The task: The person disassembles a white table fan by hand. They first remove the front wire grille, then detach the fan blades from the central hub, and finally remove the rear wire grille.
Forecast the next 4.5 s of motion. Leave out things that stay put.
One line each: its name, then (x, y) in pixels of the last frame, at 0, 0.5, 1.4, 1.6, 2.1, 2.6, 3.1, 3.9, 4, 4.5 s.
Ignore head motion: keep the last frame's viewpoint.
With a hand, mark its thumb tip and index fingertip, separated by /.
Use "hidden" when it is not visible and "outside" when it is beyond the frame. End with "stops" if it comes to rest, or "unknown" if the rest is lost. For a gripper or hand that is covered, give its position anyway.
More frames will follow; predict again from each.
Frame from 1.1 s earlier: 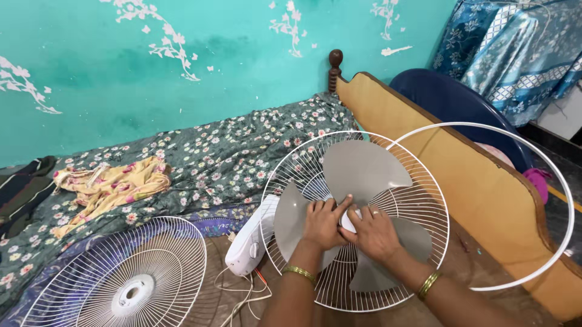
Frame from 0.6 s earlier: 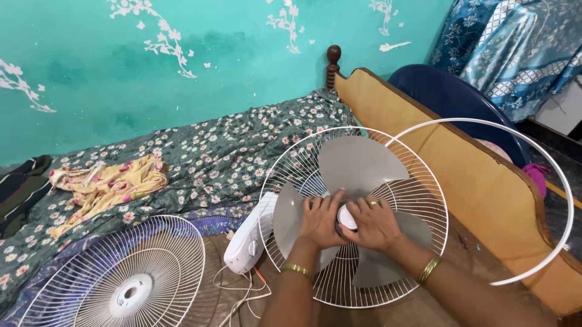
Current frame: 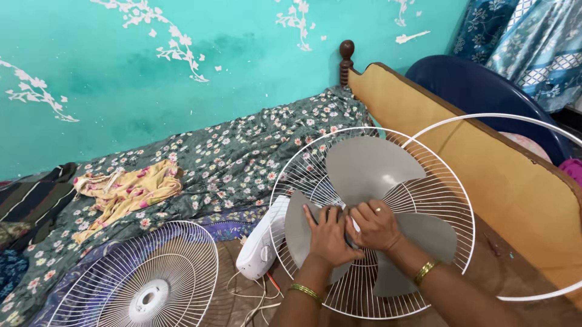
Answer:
left hand: (365, 256)/(344, 208) (361, 254)/(342, 208) (361, 251)/(342, 205) (357, 245)/(344, 207) (356, 240)/(342, 217) stops
right hand: (349, 216)/(356, 215) (347, 221)/(351, 218) (358, 237)/(358, 217) (353, 237)/(357, 217) (345, 223)/(372, 217) (367, 241)/(364, 217) (364, 243)/(376, 216) (375, 243)/(378, 230) (373, 250)/(380, 248) (375, 242)/(381, 238)

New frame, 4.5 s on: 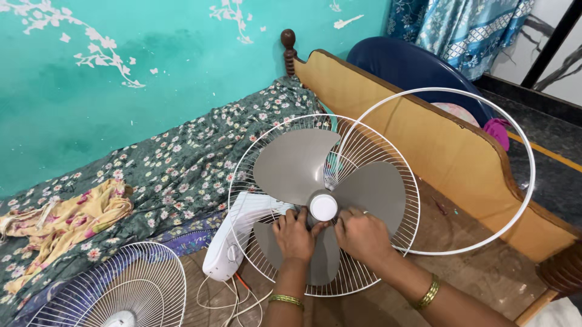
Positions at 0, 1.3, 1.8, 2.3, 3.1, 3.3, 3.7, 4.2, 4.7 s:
white round blade cap: (323, 207) (319, 206) (322, 206) (320, 206) (333, 212) (347, 219) (405, 216) (440, 222) (433, 234)
left hand: (325, 224)/(303, 208) (322, 224)/(303, 207) (324, 224)/(303, 207) (323, 224)/(304, 207) (324, 224)/(302, 208) (327, 223)/(301, 207) (356, 237)/(334, 211) (420, 262)/(414, 225) (398, 259)/(388, 229)
right hand: (339, 221)/(344, 217) (334, 220)/(328, 199) (345, 217)/(341, 205) (343, 218)/(333, 193) (330, 226)/(332, 195) (352, 229)/(346, 203) (424, 218)/(400, 203) (436, 234)/(446, 213) (437, 237)/(441, 224)

